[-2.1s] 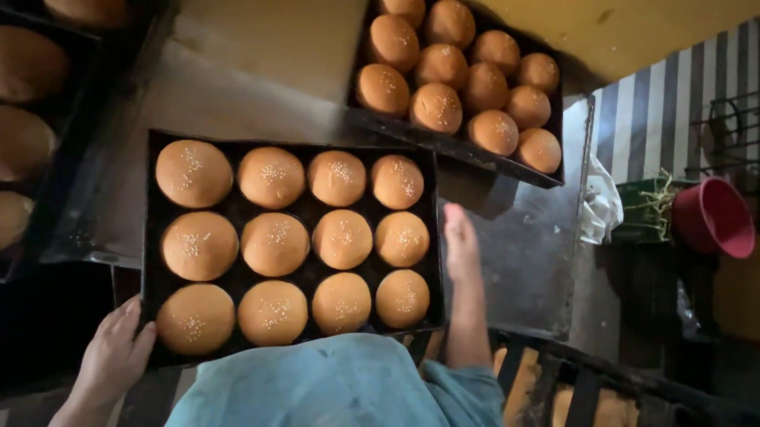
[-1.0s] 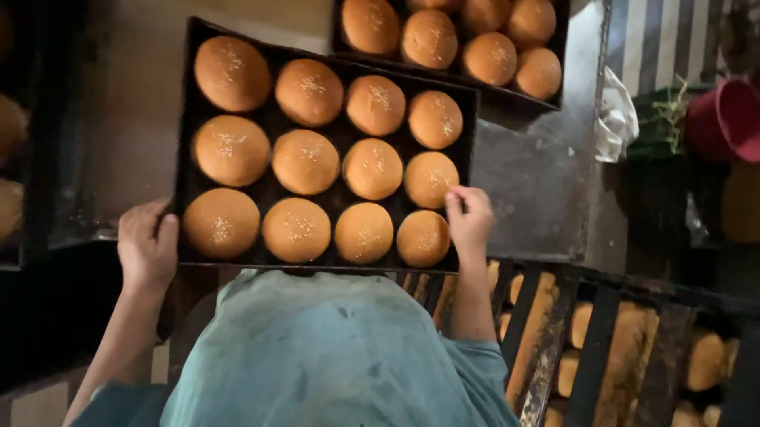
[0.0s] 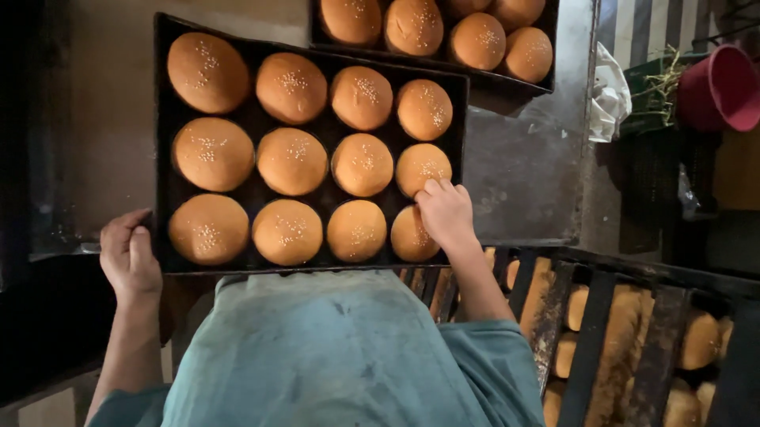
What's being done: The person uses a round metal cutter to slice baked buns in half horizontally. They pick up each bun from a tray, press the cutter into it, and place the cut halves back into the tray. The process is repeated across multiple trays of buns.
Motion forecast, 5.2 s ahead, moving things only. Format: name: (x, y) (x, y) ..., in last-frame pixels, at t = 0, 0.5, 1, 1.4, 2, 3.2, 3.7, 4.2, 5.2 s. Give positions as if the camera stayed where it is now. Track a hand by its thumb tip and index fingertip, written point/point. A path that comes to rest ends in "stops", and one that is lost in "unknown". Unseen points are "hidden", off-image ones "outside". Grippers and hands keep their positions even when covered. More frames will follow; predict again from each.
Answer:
sesame bun: (424, 170) (423, 167) (435, 170) (424, 190) (431, 165) (431, 173) stops
sesame bun: (413, 234) (413, 234) (413, 234) (413, 234) (413, 234) (413, 234) (422, 232) (430, 232) (435, 226)
round metal ring: hidden hidden (423, 171) (441, 181) (427, 173) (487, 197) (492, 213) stops
right hand: (422, 204)/(423, 203) (403, 201)/(408, 200) (424, 190)/(434, 193) (444, 191)/(451, 191) (451, 174)/(451, 156) (468, 210)/(479, 199) (386, 245)/(395, 238) (399, 243)/(408, 234) (412, 246)/(422, 244)

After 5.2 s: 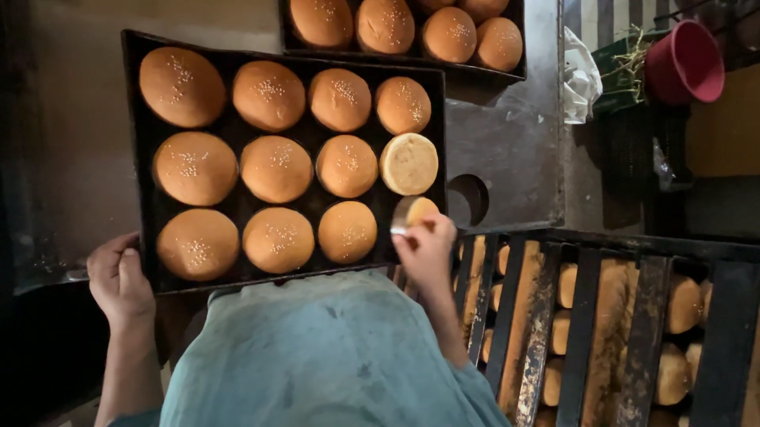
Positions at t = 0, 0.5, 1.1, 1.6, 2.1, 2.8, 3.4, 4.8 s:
black baking tray of buns: (292, 164) (287, 161) (289, 165) (289, 167) (291, 166) (310, 164) stops
sesame bun: (408, 164) (408, 164) (408, 164) (408, 164) (408, 164) (408, 164) (408, 164) (429, 153)
round metal ring: (403, 217) (415, 208) (415, 208) (416, 211) (413, 247) (478, 205) (491, 189) (491, 189)
left hand: (130, 253)/(137, 241) (126, 254)/(131, 241) (126, 255)/(132, 240) (128, 254)/(135, 240) (126, 251)/(134, 238) (133, 245)/(132, 239) (117, 241)/(122, 232) (143, 199)/(117, 187)
right hand: (398, 241)/(408, 238) (425, 227)/(437, 216) (430, 214)/(441, 203) (435, 218)/(441, 210) (444, 241)/(443, 229) (480, 214)/(488, 197) (428, 246)/(440, 212) (423, 164)/(447, 128)

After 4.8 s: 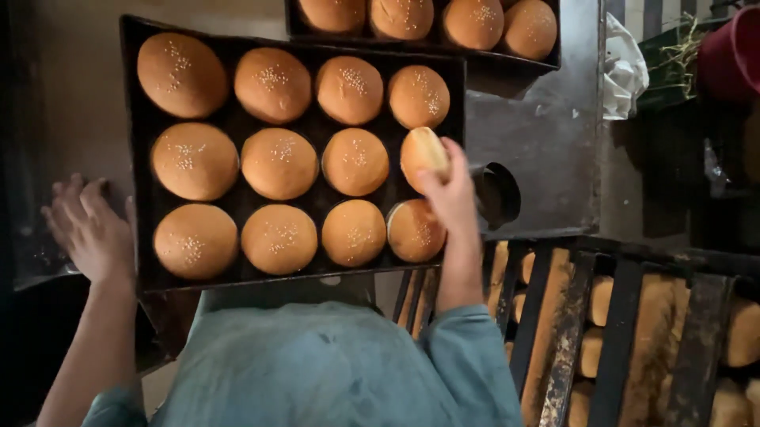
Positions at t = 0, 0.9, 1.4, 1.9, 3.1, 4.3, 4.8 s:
sesame bun: (425, 160) (407, 189) stops
sesame bun: (355, 161) (333, 168) (326, 177) (328, 177) (300, 241) (293, 278) (338, 199)
bunch of metal rings: hidden hidden hidden hidden (322, 212) (289, 226) (135, 267)
left hand: (127, 205)/(99, 192) (138, 203)/(111, 195) (143, 202)/(115, 195) (145, 203)/(114, 191) (111, 214)/(100, 203) (294, 279)/(280, 254) (170, 289)/(150, 270)
right hand: (418, 172)/(443, 135) (348, 187)/(358, 141) (329, 200)/(331, 138) (337, 197)/(339, 127) (325, 245)/(348, 188) (354, 264)/(352, 194) (351, 206)/(354, 159)

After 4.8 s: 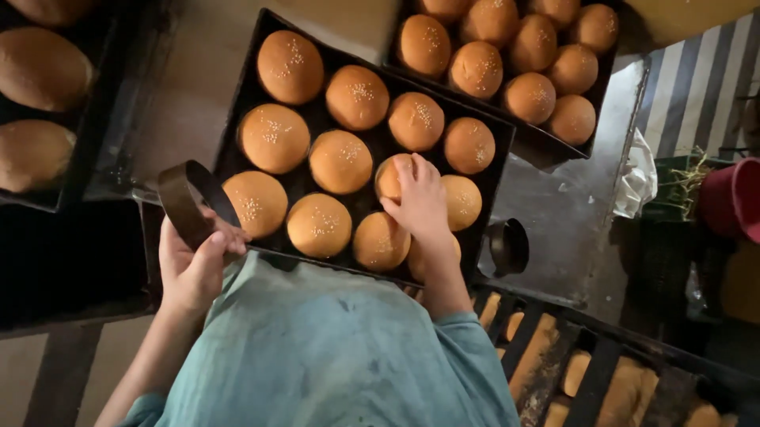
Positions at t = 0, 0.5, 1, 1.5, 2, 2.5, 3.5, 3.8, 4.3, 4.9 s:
sesame bun: (401, 180) (381, 186) stops
sesame bun: (381, 242) (379, 240) (398, 246) (451, 257) (374, 240) stops
sesame bun: (341, 161) (341, 161) (341, 161) (341, 161) (341, 161) (318, 158) (410, 190) (418, 200) (338, 152) (337, 164)
sesame bun: (318, 224) (318, 224) (318, 224) (318, 224) (318, 224) (318, 224) (318, 224) (318, 224) (318, 224) (302, 228)
bunch of metal rings: (197, 204) (207, 199) (320, 199) (361, 243) (187, 224) (139, 247) (285, 171) (289, 162) (92, 227) (97, 229)
left hand: (221, 233)/(208, 211) (235, 225)/(225, 207) (332, 240)/(332, 216) (339, 264)/(386, 267) (260, 266)/(251, 255) (214, 261)/(210, 249) (309, 187)/(319, 160) (316, 196)/(329, 183) (150, 239)/(81, 191) (147, 243)/(85, 200)
right hand: (384, 206)/(400, 163) (367, 267)/(364, 218) (391, 272)/(417, 225) (438, 271)/(494, 240) (368, 263)/(390, 212) (317, 182)/(319, 138) (410, 206)/(438, 160) (418, 215)/(446, 173) (335, 179)/(328, 134) (314, 260)/(285, 215)

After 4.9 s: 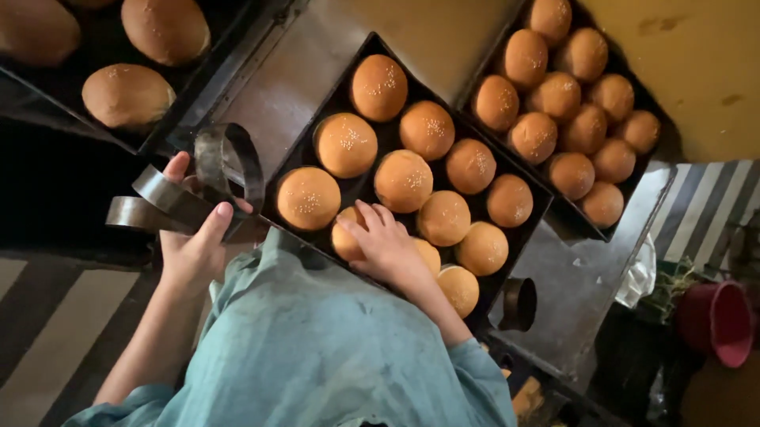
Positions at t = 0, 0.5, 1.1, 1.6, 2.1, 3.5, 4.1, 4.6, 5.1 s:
sesame bun: (355, 234) (356, 237) (407, 242) (397, 233) (365, 239) stops
sesame bun: (346, 145) (346, 145) (346, 145) (346, 145) (346, 145) (355, 153) (365, 188) (362, 160) (358, 151)
bunch of metal rings: (190, 186) (247, 200) (337, 208) (254, 183) (133, 214) (151, 213) (264, 191) (119, 204) outside
left hand: (229, 211)/(186, 157) (293, 226)/(249, 161) (359, 246)/(359, 195) (283, 219)/(246, 143) (153, 233)/(86, 180) (210, 234)/(146, 170) (328, 233)/(301, 172) (164, 223)/(73, 183) (4, 216)/outside
right hand: (353, 267)/(341, 218) (361, 260)/(346, 230) (400, 267)/(429, 226) (392, 263)/(420, 221) (373, 205)/(384, 164) (358, 184)/(353, 136) (356, 216)/(379, 163) (364, 190)/(374, 132) (323, 232)/(299, 186)

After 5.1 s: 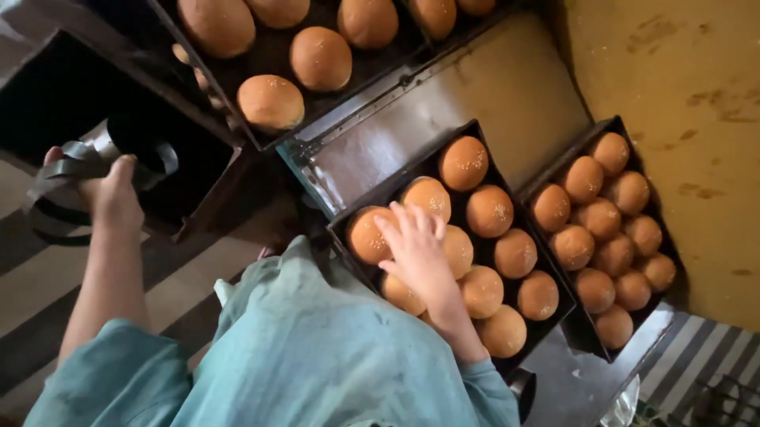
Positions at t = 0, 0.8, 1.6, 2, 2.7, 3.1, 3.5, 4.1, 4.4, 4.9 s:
sesame bun: (372, 235) (386, 245) (386, 234) stops
sesame bun: (489, 211) (489, 211) (489, 211) (493, 203) (497, 206) (506, 222) stops
sesame bun: (463, 163) (463, 163) (463, 163) (463, 163) (463, 163) (463, 163) (461, 164) (465, 164) (478, 171) (484, 177)
bunch of metal rings: hidden hidden (401, 238) (313, 192) (288, 194) (379, 214) (282, 205) (258, 198) (277, 199) (341, 190)
left hand: (128, 158)/(63, 141) (239, 209)/(214, 192) (400, 267)/(413, 256) (322, 234)/(338, 212) (316, 231)/(324, 206) (368, 232)/(386, 203) (288, 220)/(312, 192) (269, 220)/(287, 189) (290, 221)/(306, 190) (356, 225)/(370, 196)
right hand: (383, 262)/(381, 216) (385, 278)/(368, 230) (421, 295)/(455, 246) (471, 215)/(509, 187) (478, 218)/(533, 181) (424, 257)/(486, 192) (439, 178)/(489, 142) (436, 176)/(491, 134) (449, 187)/(513, 152) (457, 184)/(527, 162)

